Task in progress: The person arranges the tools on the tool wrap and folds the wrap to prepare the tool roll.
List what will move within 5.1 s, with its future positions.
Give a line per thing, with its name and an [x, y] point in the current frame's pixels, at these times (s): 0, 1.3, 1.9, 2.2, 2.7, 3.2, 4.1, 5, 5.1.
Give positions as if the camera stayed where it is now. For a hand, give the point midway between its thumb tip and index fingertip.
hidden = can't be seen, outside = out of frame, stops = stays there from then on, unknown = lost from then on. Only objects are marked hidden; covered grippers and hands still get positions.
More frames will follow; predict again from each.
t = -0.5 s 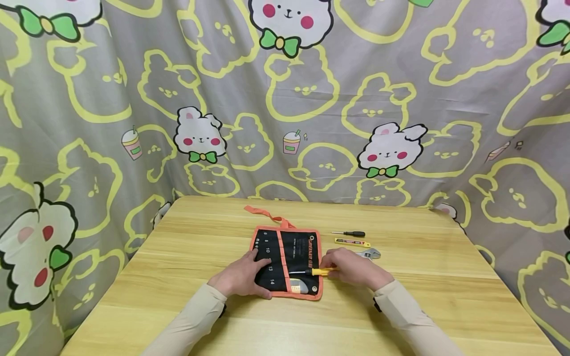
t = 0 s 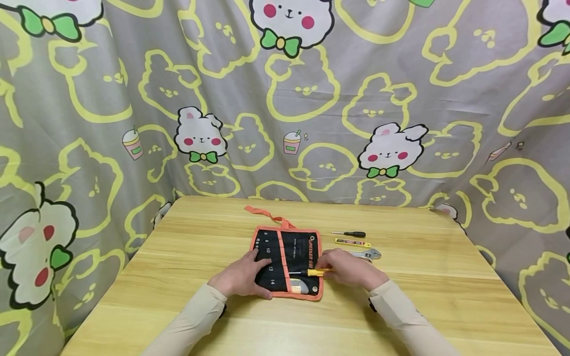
yellow-handled screwdriver: [312, 272] [305, 272] [301, 272] [301, 273] [302, 272] [302, 271] [300, 272] stops
right hand: [320, 277] [311, 277] [307, 277] [307, 277] [308, 277] [308, 274] [307, 277] [300, 276] [300, 276]

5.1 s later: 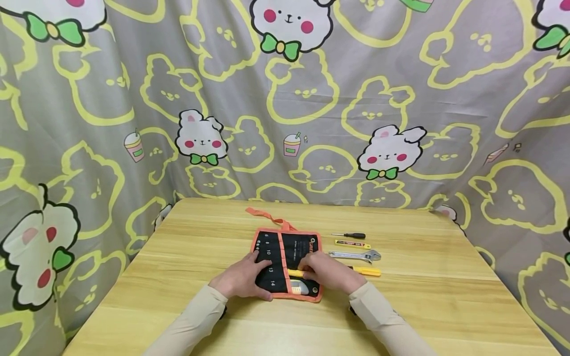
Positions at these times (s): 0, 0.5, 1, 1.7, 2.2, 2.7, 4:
right hand: [301, 277] [313, 274] [310, 277] [308, 278] [303, 278] [302, 275] [298, 275]

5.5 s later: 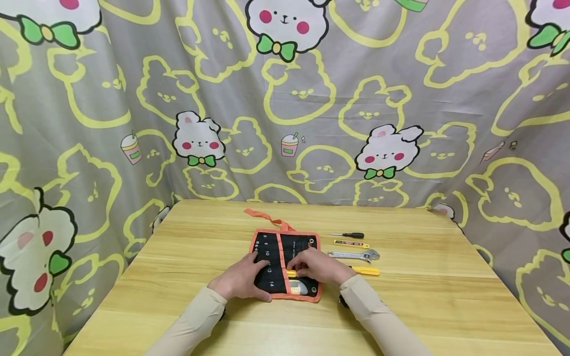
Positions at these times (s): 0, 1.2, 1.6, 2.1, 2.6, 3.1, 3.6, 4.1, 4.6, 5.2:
yellow-handled screwdriver: [362, 270] [362, 270] [362, 270] [354, 270] [354, 269] [354, 268] [355, 266] [354, 269] [353, 266] [348, 261]
right hand: [291, 274] [330, 262] [356, 265] [367, 273] [369, 274] unknown

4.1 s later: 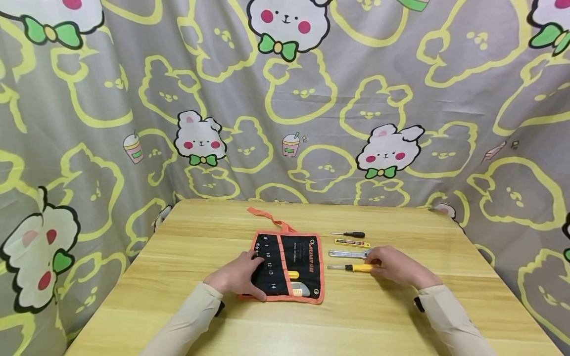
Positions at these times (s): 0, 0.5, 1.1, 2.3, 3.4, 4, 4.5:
yellow-handled screwdriver: [355, 268] [354, 264] [349, 260] [321, 263] [316, 263] [314, 264] [310, 265]
right hand: [369, 272] [368, 268] [362, 265] [333, 265] [327, 266] [325, 267] [321, 269]

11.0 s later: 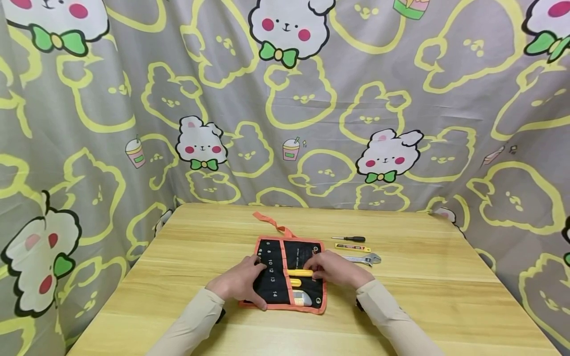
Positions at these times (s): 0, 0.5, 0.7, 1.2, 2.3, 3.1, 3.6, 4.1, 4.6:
right hand: [307, 276] [306, 277] [305, 278] [300, 277] [298, 277] [301, 273] [311, 259] [326, 245] [344, 242]

